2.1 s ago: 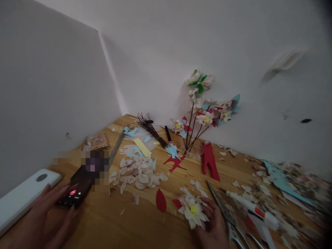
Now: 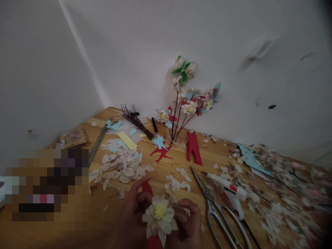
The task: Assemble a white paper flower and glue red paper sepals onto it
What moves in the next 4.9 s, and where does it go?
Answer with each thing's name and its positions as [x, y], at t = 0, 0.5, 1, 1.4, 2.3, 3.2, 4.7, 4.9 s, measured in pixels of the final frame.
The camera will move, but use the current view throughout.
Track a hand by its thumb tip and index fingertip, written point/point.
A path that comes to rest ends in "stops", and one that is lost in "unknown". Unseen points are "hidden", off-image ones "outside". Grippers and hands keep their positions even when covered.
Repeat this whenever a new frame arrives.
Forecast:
white paper flower with yellow center: [160, 216] [159, 219] [159, 223] [158, 224] [158, 219] [174, 191] [156, 217] [156, 217]
left hand: [164, 221]/[147, 178] [155, 204]/[146, 182] [161, 218]/[149, 182] [162, 223]/[147, 186] [156, 199]/[150, 185] [141, 173]/[137, 164] [145, 190]/[153, 181] [146, 191]/[153, 182]

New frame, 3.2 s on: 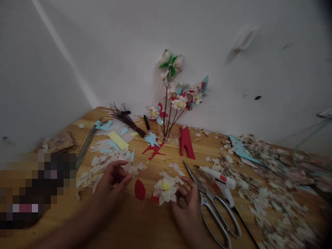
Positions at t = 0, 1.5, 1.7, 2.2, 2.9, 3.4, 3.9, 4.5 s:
white paper flower with yellow center: [166, 188] [148, 216] stops
red leaf-shaped paper sepal: [140, 190] [140, 190] [140, 190] [141, 193] [141, 196] [141, 199] [140, 186] [138, 183]
left hand: [131, 174]/[127, 165] [138, 189]/[145, 180] [138, 191]/[145, 180] [139, 192]/[147, 184] [138, 189]/[144, 173] [145, 202]/[140, 170] [142, 188]/[139, 170] [142, 184]/[137, 171]
right hand: [170, 197]/[180, 180] [166, 217]/[155, 190] [169, 211]/[158, 187] [170, 195]/[166, 184] [168, 194]/[166, 185] [148, 193]/[149, 179] [147, 185]/[156, 178] [194, 182]/[201, 180]

